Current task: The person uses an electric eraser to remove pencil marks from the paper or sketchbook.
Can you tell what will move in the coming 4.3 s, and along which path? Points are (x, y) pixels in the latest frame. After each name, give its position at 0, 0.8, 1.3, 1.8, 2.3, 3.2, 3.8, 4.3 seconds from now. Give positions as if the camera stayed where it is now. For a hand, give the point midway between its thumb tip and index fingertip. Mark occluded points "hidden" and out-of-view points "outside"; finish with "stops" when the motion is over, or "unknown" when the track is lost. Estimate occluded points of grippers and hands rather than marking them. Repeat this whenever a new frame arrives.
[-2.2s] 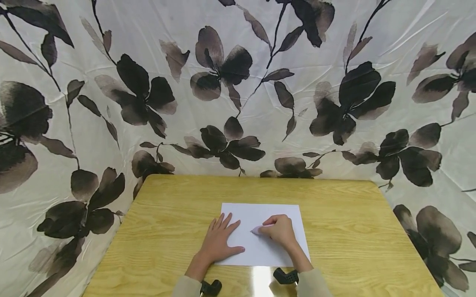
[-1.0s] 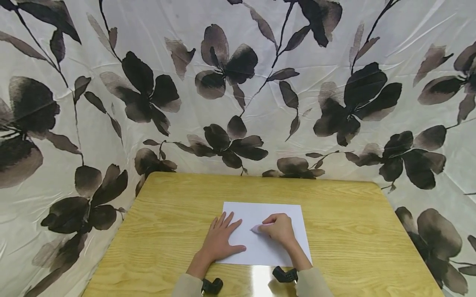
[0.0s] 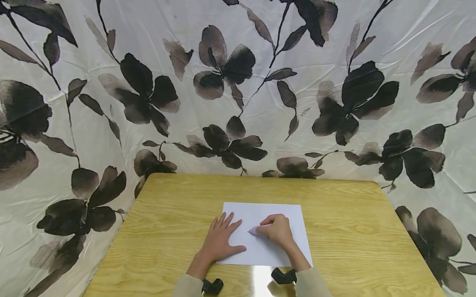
lilac electric eraser: (258, 229) (259, 229) (260, 229) (276, 218) (289, 216) (319, 218) (324, 218) (322, 220)
right hand: (251, 227) (252, 227) (253, 227) (267, 216) (280, 217) (310, 217) (316, 219) (313, 221)

